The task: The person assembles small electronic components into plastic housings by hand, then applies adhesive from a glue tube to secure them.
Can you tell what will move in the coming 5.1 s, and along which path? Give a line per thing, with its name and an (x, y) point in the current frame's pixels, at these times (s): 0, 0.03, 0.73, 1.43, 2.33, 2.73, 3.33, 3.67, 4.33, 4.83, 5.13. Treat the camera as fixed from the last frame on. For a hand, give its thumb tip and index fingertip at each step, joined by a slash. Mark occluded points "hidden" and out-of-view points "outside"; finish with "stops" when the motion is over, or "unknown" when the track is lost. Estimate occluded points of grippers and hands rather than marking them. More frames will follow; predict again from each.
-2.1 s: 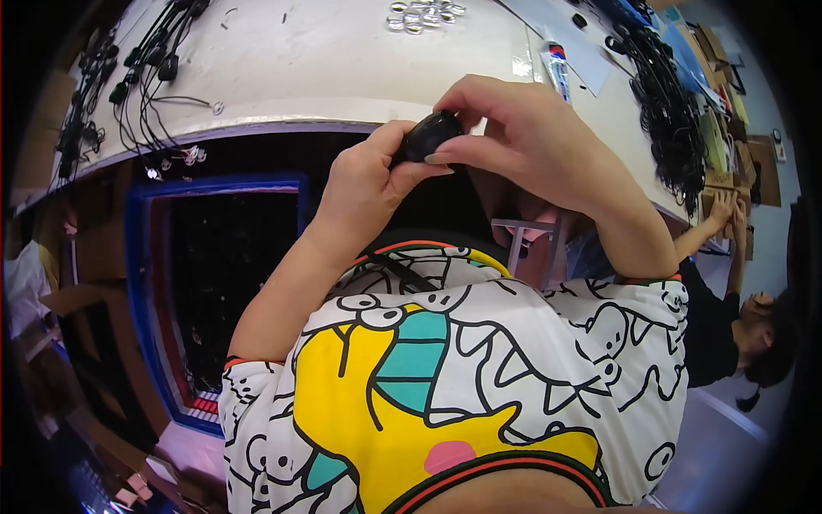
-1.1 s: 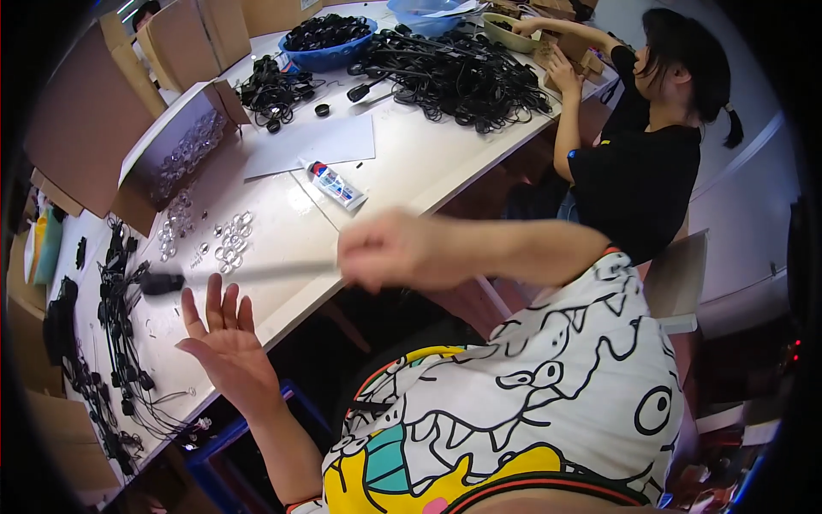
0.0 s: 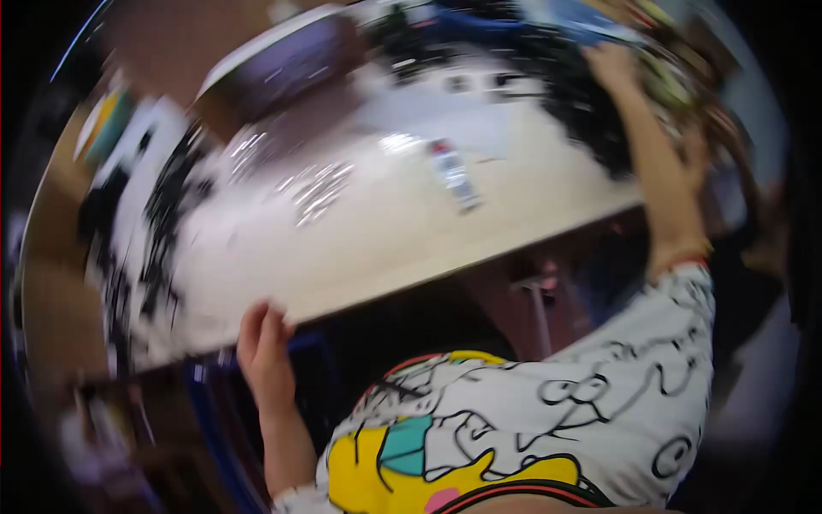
black gooseneck lamp: hidden hidden hidden (46, 321) (213, 327) (240, 352) (344, 315) (351, 320) (270, 307) (201, 373) (333, 353)
left hand: (256, 329)/(253, 314) (261, 320)/(258, 307) (144, 278)/(137, 277) (65, 324)/(70, 322) (208, 410)/(210, 370) (235, 373)/(225, 315) (361, 338)/(318, 293) (365, 341)/(316, 295) (248, 380)/(240, 316) (195, 400)/(184, 338) (335, 358)/(331, 322)
right hand: (565, 46)/(579, 48) (565, 44)/(576, 46) (284, 281)/(278, 280) (285, 271)/(273, 269) (372, 365)/(381, 345) (385, 349)/(373, 323) (355, 332)/(352, 297) (358, 336)/(353, 301) (386, 337)/(375, 324) (405, 325)/(389, 318) (337, 346)/(326, 329)

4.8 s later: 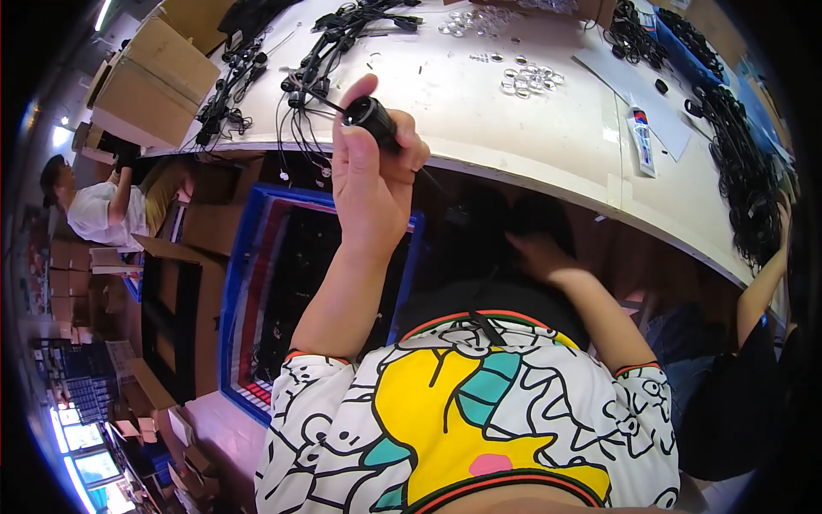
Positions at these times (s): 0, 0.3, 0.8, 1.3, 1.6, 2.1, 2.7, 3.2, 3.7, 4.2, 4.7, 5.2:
black gooseneck lamp: (370, 120) (496, 204) (520, 244) (523, 248) (527, 254) (537, 264) (542, 257) (543, 250) (528, 244) (523, 243) (521, 244) (520, 250)
left hand: (346, 134)/(373, 84) (494, 211)/(503, 182) (461, 214)/(470, 196) (470, 220)/(481, 208) (476, 229)/(481, 225) (486, 238)/(487, 236) (489, 240)/(493, 237) (497, 236)/(504, 234) (494, 213)/(502, 217) (499, 220)/(500, 221) (496, 210)/(501, 215) (495, 214)/(499, 217)
right hand: (517, 253)/(507, 238) (511, 197)/(512, 175) (499, 218)/(492, 229) (501, 226)/(499, 233) (507, 230)/(505, 236) (507, 242)/(511, 248) (517, 232)/(512, 242) (521, 225)/(517, 238) (525, 221)/(520, 213) (520, 230)/(520, 218) (521, 229)/(516, 221) (509, 227)/(504, 219)

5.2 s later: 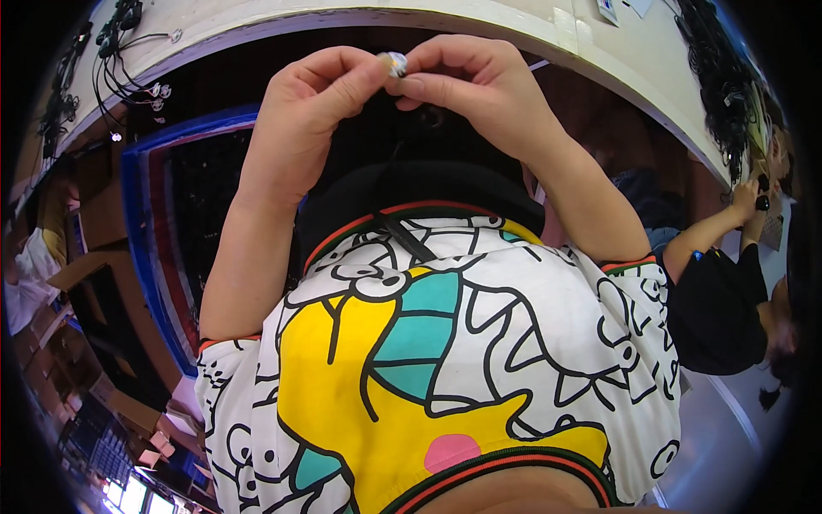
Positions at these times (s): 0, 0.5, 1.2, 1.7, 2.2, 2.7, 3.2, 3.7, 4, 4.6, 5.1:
black gooseneck lamp: (433, 120) (354, 50) (357, 30) (322, 100) (328, 95) (329, 78) (329, 91) (333, 88) (339, 49) (360, 54) (293, 47)
white glue tube: (606, 9) (606, 9) (517, 18) (410, 126) (416, 123) (512, 115) (488, 137) (478, 125) (533, 90) outside outside
left hand: (383, 72)/(392, 76) (387, 63)/(388, 44) (415, 43)/(409, 26) (383, 108)/(374, 83) (386, 104)/(377, 79) (388, 90)/(389, 49) (380, 98)/(389, 55) (378, 93)/(378, 68) (399, 70)/(389, 43) (366, 92)/(390, 20) (294, 40)/outside
right hand: (409, 88)/(401, 79) (426, 97)/(424, 87) outside (382, 99)/(406, 90) (388, 87)/(410, 89) (444, 37)/(445, 95) (400, 69)/(413, 124) (389, 80)/(401, 107) (469, 30)/(456, 76) outside (361, 165)/(337, 132)

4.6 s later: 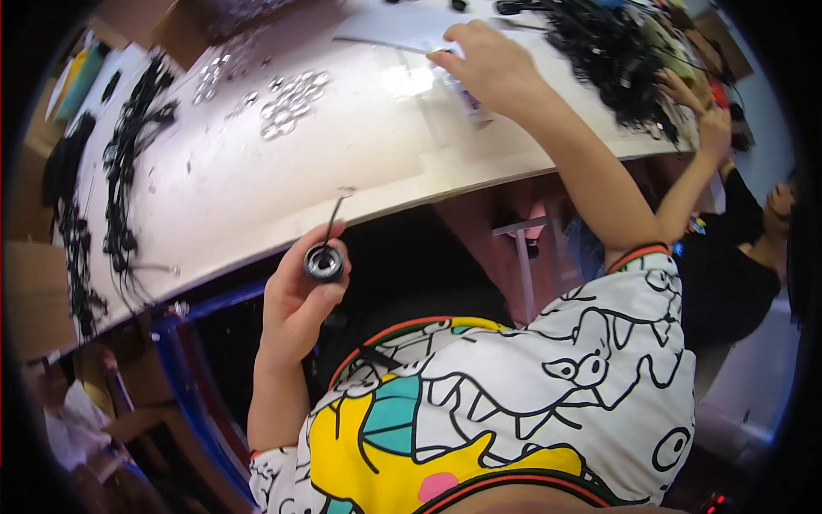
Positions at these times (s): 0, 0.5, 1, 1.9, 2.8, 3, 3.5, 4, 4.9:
black gooseneck lamp: (324, 263) (275, 250) (300, 254) (321, 271) (309, 265) (292, 264) (306, 276) (323, 279) (336, 262)
left hand: (339, 290)/(331, 227) (282, 278)/(264, 219) (309, 283)/(277, 229) (281, 276)/(305, 259) (275, 273)/(303, 253) (260, 278)/(290, 257) (271, 290)/(301, 273) (294, 290)/(318, 276) (309, 287)/(326, 258)
right hand: (432, 62)/(444, 59) (359, 314)/(332, 291) (360, 288)/(352, 279) (355, 279)/(354, 270) (368, 295)/(353, 292) (376, 290)/(363, 288) (376, 278)/(366, 272) (377, 274)/(365, 268) (375, 273)/(367, 265)

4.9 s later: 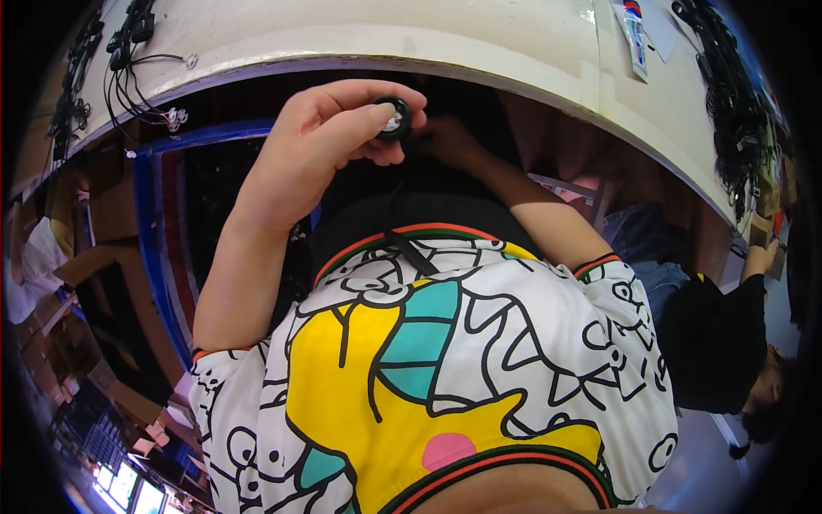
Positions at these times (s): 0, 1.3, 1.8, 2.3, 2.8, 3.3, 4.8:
black gooseneck lamp: (392, 118) (364, 62) (426, 67) (398, 78) (351, 81) (388, 80) (459, 114)
clear round lens: hidden outside (446, 51) (400, 76) (353, 78) (389, 73) hidden
black ring cap: hidden hidden hidden hidden outside (526, 1) (480, 98)
left hand: (381, 124)/(413, 101) (356, 76)/(402, 56) (437, 98)/(446, 84) (415, 101)/(427, 83) (359, 104)/(387, 85) (383, 105)/(404, 79) (465, 146)/(460, 108)
right hand: (416, 151)/(410, 138) outside (467, 66)/(453, 38) outside outside (513, 19)/outside (478, 136)/(513, 103)

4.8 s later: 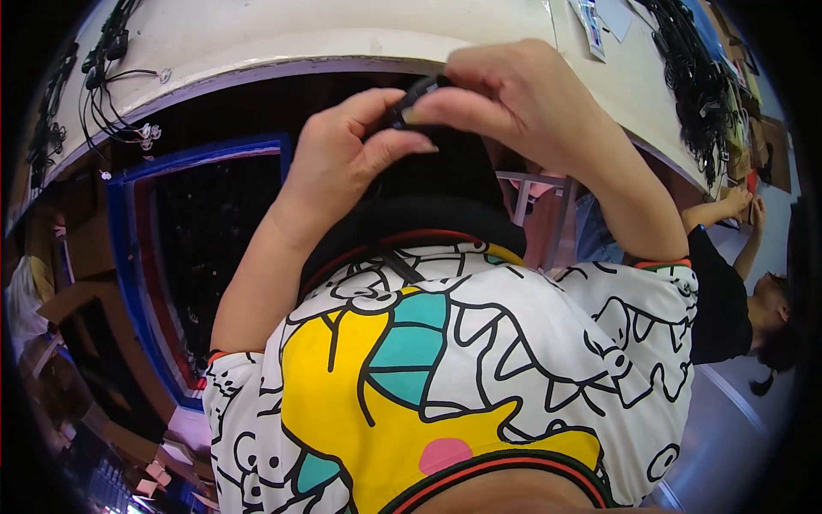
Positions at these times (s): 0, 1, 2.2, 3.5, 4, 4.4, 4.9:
black gooseneck lamp: (411, 108) (357, 103) (312, 8) hidden hidden hidden hidden
black ring cap: (429, 90) (373, 85) outside hidden hidden hidden hidden
left hand: (420, 138)/(412, 104) (376, 125)/(362, 101) (311, 19)/outside (61, 100)/(62, 90) unknown
right hand: (429, 123)/(461, 91) (377, 101)/(381, 93) (445, 136)/(434, 141) unknown

